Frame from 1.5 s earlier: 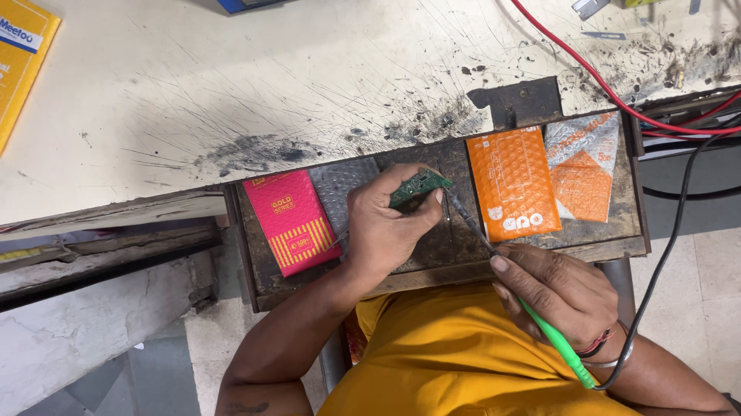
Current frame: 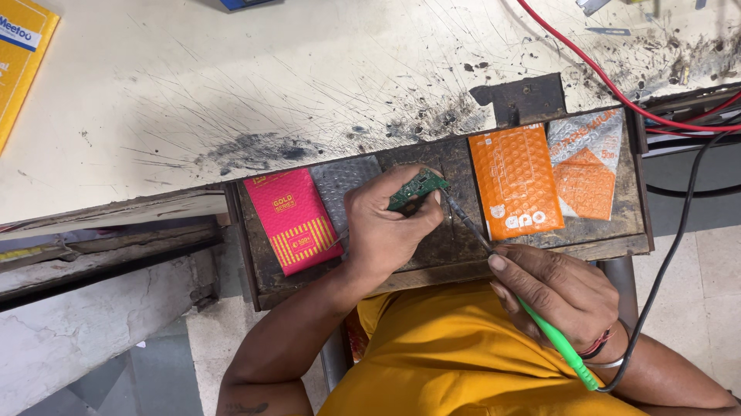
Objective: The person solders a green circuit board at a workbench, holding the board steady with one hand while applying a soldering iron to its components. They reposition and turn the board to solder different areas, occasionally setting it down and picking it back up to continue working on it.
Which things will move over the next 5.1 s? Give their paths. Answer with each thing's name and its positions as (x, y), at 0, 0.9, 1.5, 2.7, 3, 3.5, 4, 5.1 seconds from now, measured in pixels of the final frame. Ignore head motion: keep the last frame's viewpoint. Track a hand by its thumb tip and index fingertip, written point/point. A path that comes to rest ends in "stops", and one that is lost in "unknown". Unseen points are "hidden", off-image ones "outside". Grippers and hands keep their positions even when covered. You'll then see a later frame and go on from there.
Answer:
green circuit board: (418, 188) (431, 183) (463, 198) (462, 203) (464, 203) (464, 208) (464, 209) (453, 209)
green-handled soldering iron: (518, 292) (557, 218) (538, 194) (536, 197) (535, 193) (536, 195) (534, 194) (532, 202)
left hand: (436, 194)/(437, 174) (450, 202)/(450, 173) (465, 211)/(480, 184) (463, 216)/(481, 198) (468, 218)/(483, 186) (467, 223)/(488, 196) (466, 222)/(488, 196) (469, 217)/(472, 201)
right hand: (498, 273)/(494, 257) (533, 225)/(531, 213) (496, 215)/(519, 199) (497, 217)/(519, 203) (501, 220)/(526, 203) (503, 220)/(529, 207) (502, 224)/(528, 208) (493, 215)/(510, 210)

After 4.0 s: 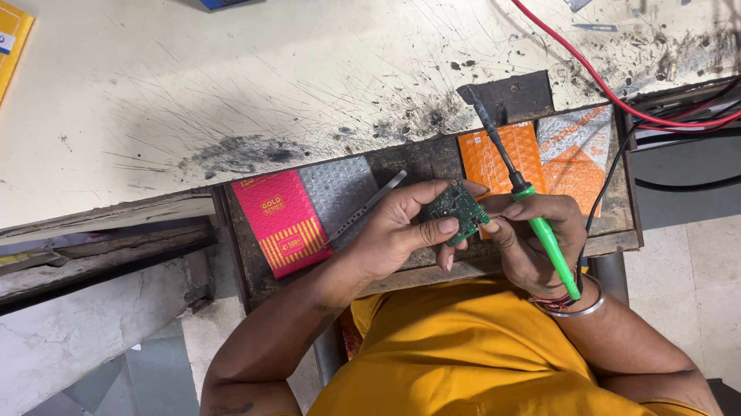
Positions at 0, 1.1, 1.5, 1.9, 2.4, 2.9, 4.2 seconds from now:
green circuit board: (455, 210) (443, 210) (442, 213) (444, 214) (445, 214) (444, 218) (433, 189)
green-handled soldering iron: (524, 194) (522, 203) (514, 205) (516, 206) (518, 212) (518, 190) (529, 250)
left hand: (456, 224)/(479, 196) (460, 218)/(462, 202) (458, 220)/(464, 209) (458, 221)/(462, 209) (459, 220)/(464, 208) (458, 224)/(459, 214) (433, 190)/(440, 184)
right hand: (493, 224)/(519, 209) (483, 216)/(500, 211) (484, 214)/(485, 212) (484, 213)/(491, 217) (495, 213)/(492, 221) (480, 206)/(494, 196) (527, 250)/(531, 238)

